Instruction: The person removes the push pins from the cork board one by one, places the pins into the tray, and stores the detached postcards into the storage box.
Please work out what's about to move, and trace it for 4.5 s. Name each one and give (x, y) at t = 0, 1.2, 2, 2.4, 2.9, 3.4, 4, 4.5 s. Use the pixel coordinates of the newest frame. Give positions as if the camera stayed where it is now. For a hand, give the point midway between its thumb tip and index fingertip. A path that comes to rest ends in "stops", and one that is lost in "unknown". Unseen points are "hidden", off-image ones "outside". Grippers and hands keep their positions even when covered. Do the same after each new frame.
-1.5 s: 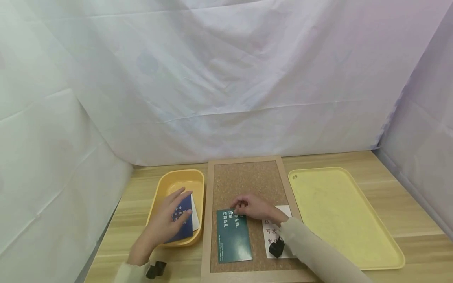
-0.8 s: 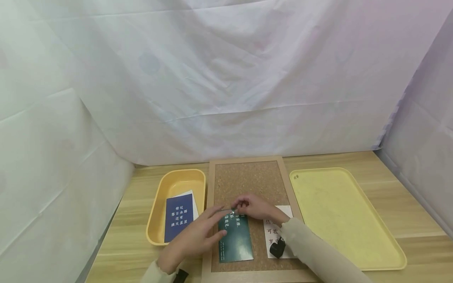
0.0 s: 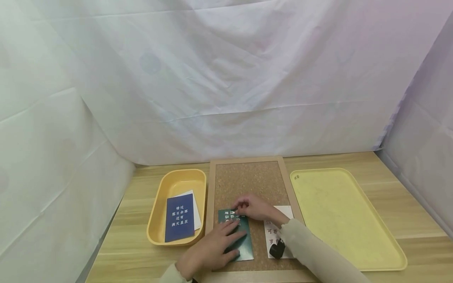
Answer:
small metal push pin: (232, 211) (233, 212) (233, 212) (233, 212) (234, 210) (234, 209) (236, 206) (246, 202)
right hand: (235, 213) (234, 216) (234, 216) (234, 216) (234, 212) (234, 211) (237, 208) (248, 202)

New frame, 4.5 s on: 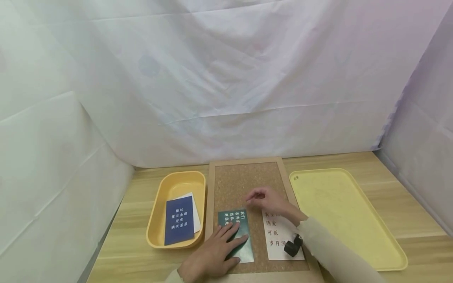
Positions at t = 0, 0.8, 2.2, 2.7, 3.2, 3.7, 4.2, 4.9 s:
small metal push pin: (246, 203) (259, 199) (285, 190) (296, 185) (299, 181) stops
right hand: (248, 203) (261, 199) (288, 192) (299, 187) (303, 182) stops

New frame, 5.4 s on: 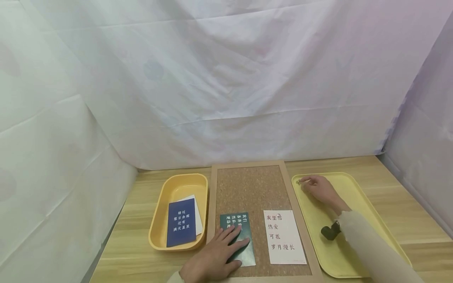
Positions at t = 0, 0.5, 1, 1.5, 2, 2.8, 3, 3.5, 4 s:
right hand: (304, 185) (296, 184) (279, 194) (257, 207) (245, 213) (244, 218) (243, 218) (242, 214) (240, 218)

